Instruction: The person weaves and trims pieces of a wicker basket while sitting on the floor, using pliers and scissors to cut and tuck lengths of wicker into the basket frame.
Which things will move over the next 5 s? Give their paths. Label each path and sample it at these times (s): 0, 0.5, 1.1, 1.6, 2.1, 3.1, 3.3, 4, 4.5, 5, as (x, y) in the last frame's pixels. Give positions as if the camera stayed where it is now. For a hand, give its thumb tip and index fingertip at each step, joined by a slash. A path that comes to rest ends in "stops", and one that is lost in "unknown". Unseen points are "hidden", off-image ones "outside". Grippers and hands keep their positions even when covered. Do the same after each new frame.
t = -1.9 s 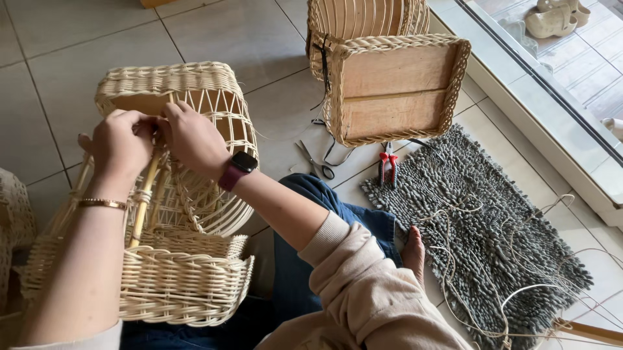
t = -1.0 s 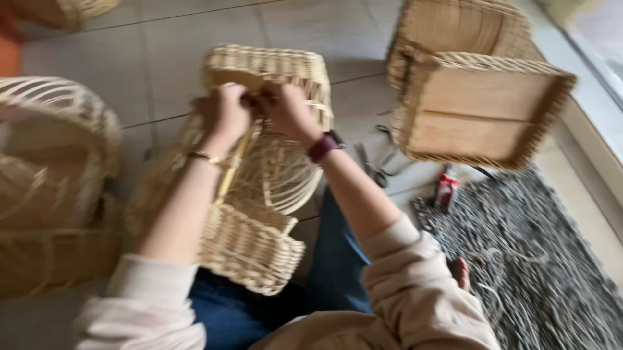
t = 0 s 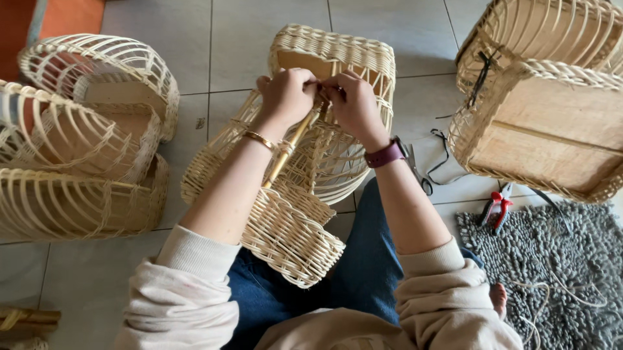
wicker basket with two woven ends: (304, 156) (294, 154) (297, 153) (303, 151) (290, 157) (290, 141) (268, 85) (240, 93) (242, 102) (239, 99)
red-handled pliers: (498, 202) (498, 202) (498, 200) (423, 194) (368, 76) (456, 129) (458, 132) (317, 178) (302, 175) (298, 169)
left hand: (315, 88)/(319, 89) (311, 85)/(315, 86) (309, 78)/(320, 87) (319, 68)/(324, 68) (347, 128)/(340, 117) (289, 111)/(280, 84) (274, 90)/(253, 51) (273, 168)/(258, 137) (270, 182)/(254, 151) (273, 159)/(274, 158)
right hand: (329, 95)/(324, 89) (423, 162)/(419, 161) (481, 209)/(507, 205) (420, 216)/(413, 202) (363, 96)/(371, 109) (449, 155)/(438, 148) (441, 171)/(435, 150) (315, 201)/(313, 180) (304, 197)/(296, 191) (300, 192)/(303, 184)

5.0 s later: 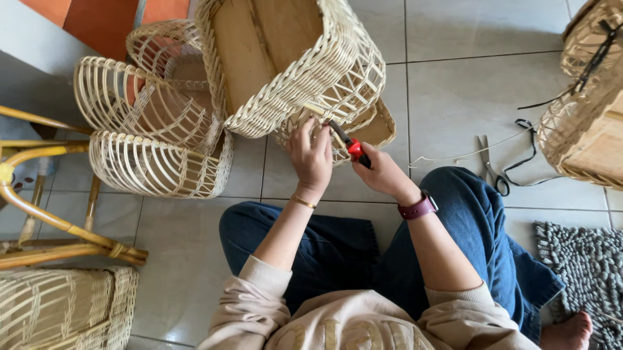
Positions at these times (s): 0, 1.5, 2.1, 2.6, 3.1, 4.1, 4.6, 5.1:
wicker basket with two woven ends: (302, 73) (285, 132) (305, 89) (307, 97) (306, 101) (313, 104) (316, 107) (314, 118)
red-handled pliers: (353, 148) (369, 154) (359, 157) (365, 163) (359, 203) (355, 193) stops
black-handled scissors: (492, 169) (492, 169) (492, 169) (492, 169) (492, 169) (492, 169) (499, 170) (537, 203)
left hand: (328, 136)/(330, 134) (336, 131)/(339, 125) (333, 148)/(330, 144) (330, 144)/(329, 142) (327, 146)/(324, 150) (324, 146)/(328, 144) (336, 144)/(338, 146) (339, 163)/(341, 156)
right hand: (353, 171)/(357, 164) (374, 165)/(377, 159) (372, 179)/(366, 165) (391, 187)/(377, 177) (371, 205)/(369, 208) (334, 151)/(332, 146) (505, 192)/(505, 176) (523, 238)/(544, 205)

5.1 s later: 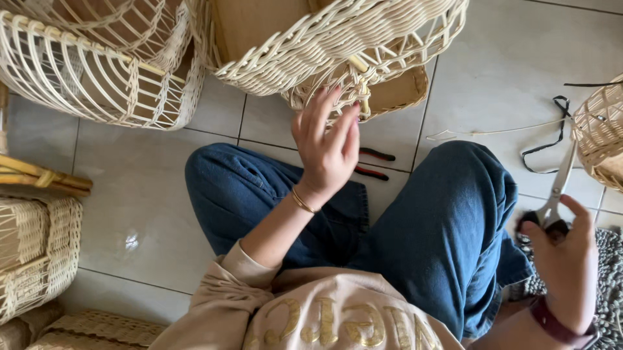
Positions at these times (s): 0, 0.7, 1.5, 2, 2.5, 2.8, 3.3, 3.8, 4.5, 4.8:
wicker basket with two woven ends: (331, 49) (343, 65) (351, 66) (340, 74) (335, 78) (331, 82) (336, 80) (336, 78) stops
black-handled scissors: (555, 199) (404, 116) (410, 119) (399, 128) (382, 122) (376, 137) (373, 126) (372, 119) (378, 118) (374, 122)
left hand: (354, 123)/(359, 113) (367, 96)/(383, 98) (367, 98)/(378, 103) (348, 109)/(361, 112) (328, 117)/(348, 121) (326, 118)/(316, 106) (332, 114)/(314, 105) (319, 111)/(315, 102) (339, 110)/(319, 102) (339, 113)/(321, 102)
right hand: (528, 234)/(562, 204) (426, 148)/(423, 123) (452, 139)/(434, 120) (429, 133)/(410, 128) (431, 128)/(398, 125) (416, 151)/(393, 142) (418, 141)/(390, 129) (401, 135)/(388, 119) (399, 129)/(387, 112) (400, 139)/(387, 119)

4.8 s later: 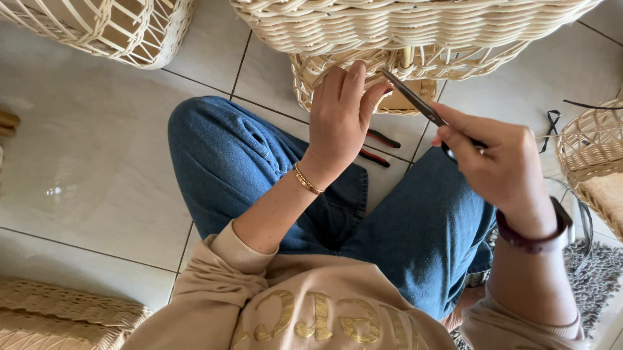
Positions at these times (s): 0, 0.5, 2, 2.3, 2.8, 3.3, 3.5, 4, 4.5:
wicker basket with two woven ends: (399, 47) (384, 52) outside (405, 12) (404, 5) (398, 10) stops
black-handled scissors: (428, 113) (418, 125) (383, 122) (383, 124) (378, 114) (389, 138) (406, 149) (390, 121) (397, 111)
left hand: (388, 93)/(366, 76) (394, 89)/(377, 74) (384, 117)/(376, 86) (391, 106)/(399, 95) (395, 96)/(393, 94) (396, 101)/(393, 94) (393, 102)/(393, 95) (395, 105)/(392, 96) (388, 100)/(391, 95)
right hand: (446, 135)/(437, 111) (433, 156)/(432, 133) (381, 138)/(379, 143) (380, 137)/(380, 153) (373, 129)/(378, 147) (382, 125)/(383, 171) (399, 129)/(404, 180) (387, 130)/(399, 151) (401, 130)/(403, 105)

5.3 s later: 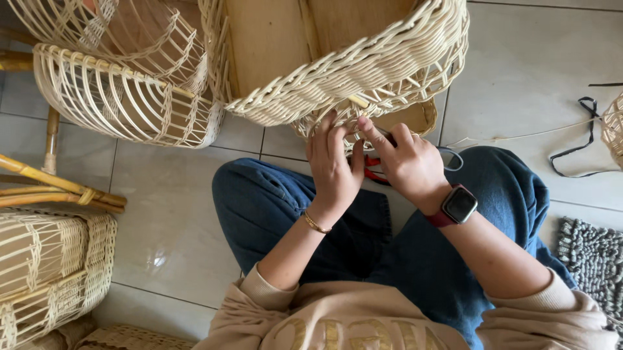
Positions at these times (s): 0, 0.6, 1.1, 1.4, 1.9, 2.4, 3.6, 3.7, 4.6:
wicker basket with two woven ends: (341, 63) (342, 65) (338, 69) (337, 68) (333, 74) (329, 74) (323, 70) (323, 72) (327, 67)
black-handled scissors: (394, 142) (384, 139) (394, 166) (383, 179) (387, 141) (392, 138) (384, 152) (375, 147) (365, 137)
left hand: (363, 143)/(350, 135) (358, 139)/(360, 128) (351, 134)/(354, 136) (349, 134)/(351, 137) (339, 135)/(345, 140) (339, 136)/(347, 139) (344, 139)/(340, 140) (341, 138)/(340, 144) (341, 141)/(341, 136)
right hand: (386, 152)/(365, 126) (386, 153)/(387, 134) (385, 160)/(369, 160) (374, 157)/(373, 175) (388, 148)/(373, 132) (383, 144)/(352, 128) (391, 167)/(348, 135) (386, 159)/(349, 141) (386, 161)/(365, 136)

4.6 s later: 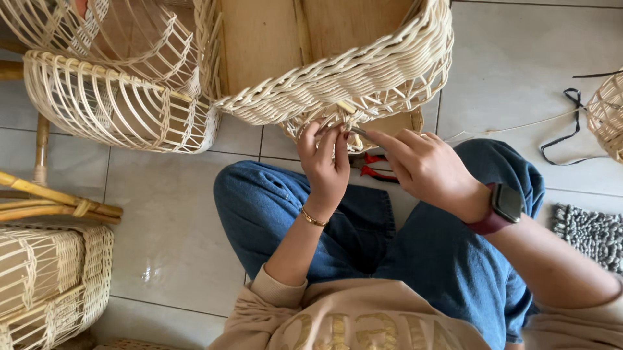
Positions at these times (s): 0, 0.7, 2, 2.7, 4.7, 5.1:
wicker basket with two woven ends: (329, 66) (346, 62) (368, 50) (360, 60) (250, 243) (250, 243)
black-handled scissors: (368, 134) (366, 139) (422, 156) (359, 128) (394, 176) (398, 179)
left hand: (344, 138)/(344, 134) (342, 139)/(343, 130) (338, 137)/(337, 132) (343, 144)/(341, 127) (154, 308)/(79, 338) (287, 270)/(258, 258)
right hand: (389, 157)/(368, 133) (376, 158)/(370, 139) (375, 151)/(373, 145) (375, 136)/(379, 146) (398, 192)/(399, 175) (403, 193)/(403, 177)

